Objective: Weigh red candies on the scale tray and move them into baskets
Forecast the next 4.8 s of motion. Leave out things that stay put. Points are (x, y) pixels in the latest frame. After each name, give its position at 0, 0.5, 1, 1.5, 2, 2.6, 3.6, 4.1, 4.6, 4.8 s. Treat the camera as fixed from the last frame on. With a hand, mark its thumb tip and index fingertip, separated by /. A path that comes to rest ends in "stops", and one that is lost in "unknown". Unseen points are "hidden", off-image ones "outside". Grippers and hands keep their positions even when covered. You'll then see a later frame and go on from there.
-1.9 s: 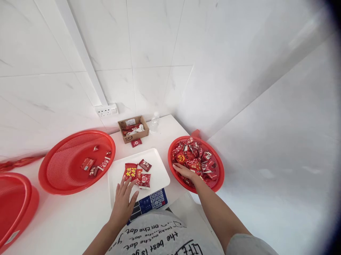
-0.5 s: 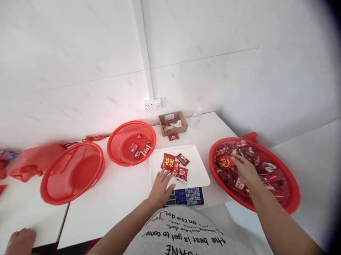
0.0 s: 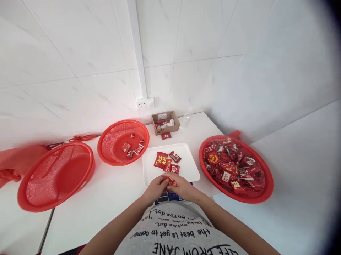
red plastic mesh basket: (123, 142) (123, 142) (123, 142) (123, 142) (123, 142) (123, 142) (117, 146) (100, 181) (13, 201) (13, 201)
red plastic mesh basket: (56, 176) (56, 176) (56, 176) (56, 176) (56, 176) (56, 176) (56, 176) (56, 176) (41, 174) (75, 158)
small orange-red candy packet: (169, 181) (159, 179) (161, 181) (154, 189) (153, 193) (164, 187) (175, 176) (172, 178) stops
small orange-red candy packet: (174, 183) (187, 178) (184, 172) (187, 164) (209, 166) hidden hidden hidden hidden hidden
left hand: (171, 178)/(172, 182) (160, 174)/(159, 177) (163, 179)/(161, 180) (158, 184)/(158, 187) (159, 188)/(157, 190) (167, 184)/(167, 186) (126, 166)/(126, 166) (87, 193)/(89, 187) (67, 192)/(75, 178) (67, 188)/(79, 176)
right hand: (169, 187)/(162, 175) (182, 180)/(179, 170) (178, 173)/(178, 165) (182, 165)/(182, 156) (203, 164)/(206, 157) (165, 186)/(166, 191) (179, 176)/(177, 179) (177, 177)/(176, 180) stops

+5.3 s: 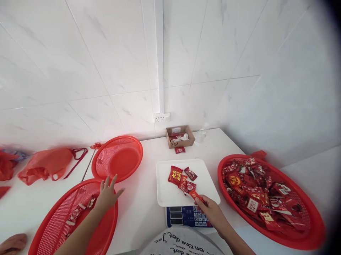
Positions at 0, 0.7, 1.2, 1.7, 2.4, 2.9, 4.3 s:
dark red rectangular candy packet: (190, 174) (190, 174) (190, 174) (190, 174) (190, 174) (190, 174) (193, 187)
red candy packet with white ends: (190, 187) (190, 187) (190, 187) (190, 187) (192, 190) (194, 189) (129, 151)
small dark red wrapped candy: (182, 186) (182, 186) (182, 186) (182, 186) (160, 173) (129, 173) (129, 173)
small orange-red candy packet: (194, 195) (197, 198) (196, 196) (188, 166) stops
small orange-red candy packet: (183, 179) (183, 179) (183, 179) (183, 179) (183, 179) (183, 179) (184, 190)
left hand: (119, 188)/(114, 176) (108, 192)/(110, 179) (145, 182)/(145, 175) (185, 194)/(185, 178) (160, 175)/(160, 173) (174, 185)/(174, 180) (183, 189)/(182, 175)
right hand: (195, 197)/(193, 201) (196, 199)/(194, 202) (196, 198)/(197, 206) (197, 189)/(195, 181) (194, 195)/(190, 184) (194, 194)/(191, 181) (196, 191)/(193, 193)

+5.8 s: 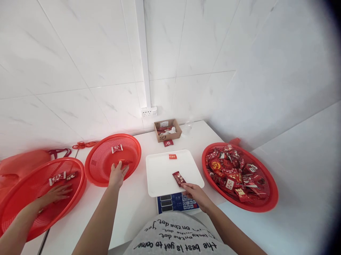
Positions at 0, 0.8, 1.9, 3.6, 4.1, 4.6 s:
large red candy packet with yellow characters: (123, 165) (127, 157) stops
dark red rectangular candy packet: (179, 178) (151, 173) (122, 170) stops
small orange-red candy packet: (173, 157) (173, 157) (170, 161) (126, 162) (108, 166) (108, 166)
left hand: (122, 161)/(118, 159) (150, 169)/(148, 167) (173, 164)/(174, 164) (130, 161)/(137, 159) (163, 164)/(165, 161) (184, 174)/(184, 173)
right hand: (182, 185)/(180, 185) (173, 197)/(165, 189) (187, 196)/(182, 188) (208, 183)/(207, 189) (240, 177)/(242, 171) (224, 177)/(222, 174)

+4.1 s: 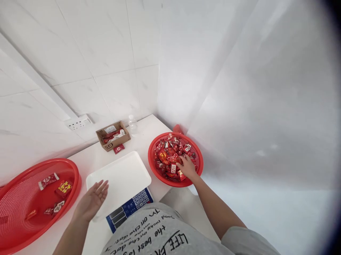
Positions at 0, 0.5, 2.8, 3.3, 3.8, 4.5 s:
small orange-red candy packet: hidden hidden hidden hidden (111, 225) (107, 198)
left hand: (98, 185)/(102, 179) (123, 185)/(125, 183) unknown
right hand: (177, 162)/(179, 156) (167, 167)/(166, 164) (129, 222)/(129, 223) (130, 222)/(129, 226) (133, 217)/(138, 221) (130, 193)/(132, 200)

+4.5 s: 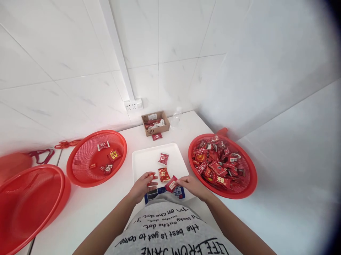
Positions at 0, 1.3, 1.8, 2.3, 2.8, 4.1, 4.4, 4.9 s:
flat red candy packet with white label: (173, 184) (176, 173) (173, 170) stops
small orange-red candy packet: (152, 176) (152, 178) (159, 186) (163, 188) (161, 183) stops
left hand: (154, 174)/(155, 174) (156, 178)/(153, 179) (164, 185)/(162, 187) (161, 180)/(161, 189) (162, 181)/(161, 184) (164, 179)/(161, 191) (164, 179)/(160, 192) (160, 175)/(157, 189)
right hand: (176, 180)/(174, 186) (174, 171)/(175, 181) (160, 183)/(164, 199) (158, 186)/(162, 197) (161, 182)/(165, 190) (161, 182)/(165, 192) (161, 183)/(161, 192) (160, 181)/(165, 189)

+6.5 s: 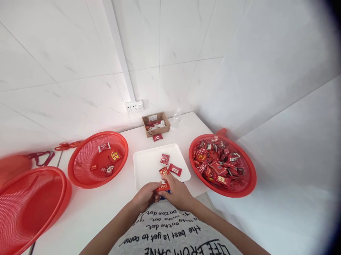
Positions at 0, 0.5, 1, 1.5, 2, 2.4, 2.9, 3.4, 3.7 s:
small orange-red candy packet: (163, 188) (165, 189) (164, 186) (162, 186) (151, 173) (155, 175) (155, 175) (155, 175) hidden
left hand: (163, 182)/(160, 192) (163, 179)/(163, 191) (164, 181)/(163, 191) (164, 180)/(163, 192) (153, 173)/(152, 178) (156, 173)/(154, 164) unknown
right hand: (160, 192)/(162, 182) (161, 190)/(166, 196) (161, 186)/(163, 195) (164, 181)/(163, 195) (167, 186)/(166, 194) (173, 187)/(171, 193) (184, 188)/(182, 194) (211, 172)/(208, 167) (205, 162)/(203, 155)

